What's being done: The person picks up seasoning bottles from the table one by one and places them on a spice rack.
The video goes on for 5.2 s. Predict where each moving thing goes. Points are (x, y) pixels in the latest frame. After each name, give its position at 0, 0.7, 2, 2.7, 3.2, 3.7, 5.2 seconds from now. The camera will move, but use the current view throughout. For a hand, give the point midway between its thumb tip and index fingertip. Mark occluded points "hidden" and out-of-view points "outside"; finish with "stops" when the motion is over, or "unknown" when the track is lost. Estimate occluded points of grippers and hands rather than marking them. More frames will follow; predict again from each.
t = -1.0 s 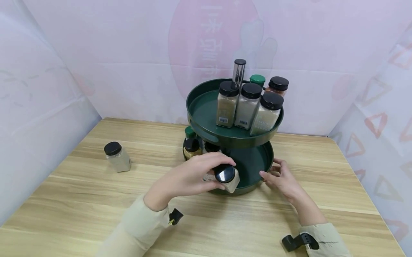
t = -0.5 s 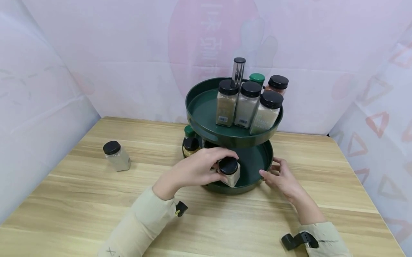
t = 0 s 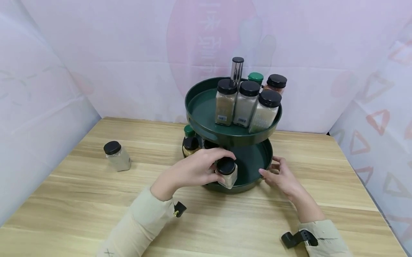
small black-lidded jar of cream powder: (227, 173) (220, 171) (221, 171) (220, 171) (216, 169) stops
left hand: (224, 170) (218, 169) (219, 172) (217, 170) (154, 149) (115, 140) (118, 152)

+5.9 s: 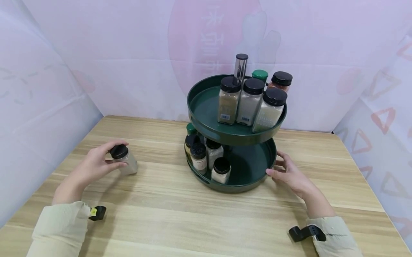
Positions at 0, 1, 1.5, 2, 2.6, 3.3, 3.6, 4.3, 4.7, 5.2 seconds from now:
black-lidded jar of grey-white powder: (124, 160) (136, 160) (137, 162) (141, 164) (146, 166) (154, 168) (165, 168) (202, 165) (211, 164) (215, 162)
left hand: (123, 155) (134, 158) (136, 161) (140, 163) (144, 164) (153, 166) (163, 167) (198, 165) (207, 164) (213, 162)
right hand: (266, 159) (267, 156) (268, 144) (264, 151) (264, 157) (261, 164) stops

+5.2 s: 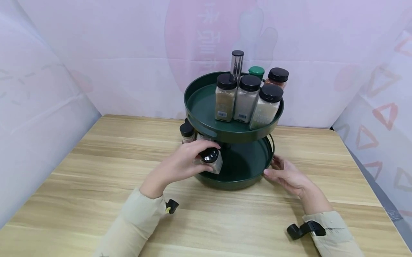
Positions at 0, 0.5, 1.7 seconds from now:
black-lidded jar of grey-white powder: (212, 160) (215, 163) (220, 167)
left hand: (211, 160) (215, 163) (220, 166)

